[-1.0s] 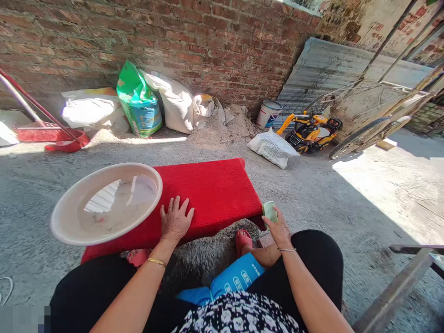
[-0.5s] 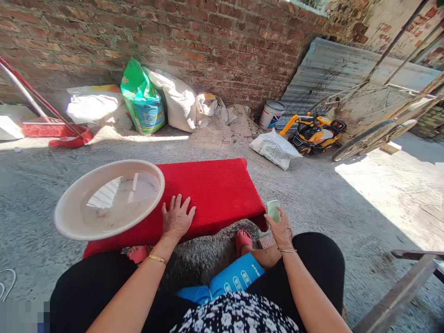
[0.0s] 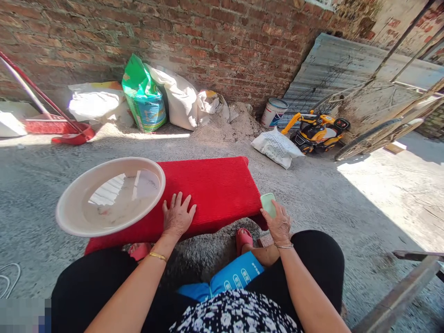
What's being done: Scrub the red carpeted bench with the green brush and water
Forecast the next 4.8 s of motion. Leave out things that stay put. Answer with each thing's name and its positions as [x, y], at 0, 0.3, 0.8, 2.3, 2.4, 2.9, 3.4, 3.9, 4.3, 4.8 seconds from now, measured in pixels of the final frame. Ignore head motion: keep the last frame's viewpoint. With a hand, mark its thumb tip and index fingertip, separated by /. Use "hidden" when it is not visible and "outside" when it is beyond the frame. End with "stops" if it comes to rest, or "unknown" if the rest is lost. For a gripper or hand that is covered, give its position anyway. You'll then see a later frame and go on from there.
light green scrub brush: [268, 205] [274, 207] [270, 208] [240, 207] [252, 205] [254, 203] [252, 201] [230, 199] [262, 193] [240, 196]
right hand: [264, 208]/[272, 201] [269, 207]/[276, 202] [264, 211]/[273, 202] [241, 213]/[245, 205] [249, 210]/[253, 205] [250, 208]/[252, 203] [248, 206]/[250, 201] [229, 205]/[231, 198] [257, 195]/[260, 193] [238, 202]/[242, 194]

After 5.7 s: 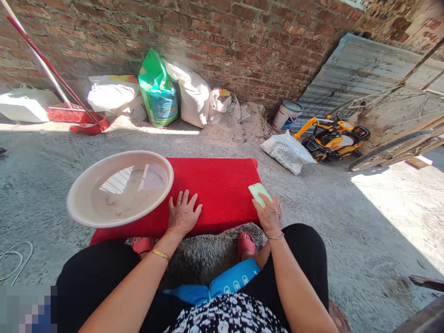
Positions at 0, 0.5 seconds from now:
light green scrub brush: [260, 194] [278, 198]
right hand: [256, 199]/[260, 194] [272, 198]/[277, 197]

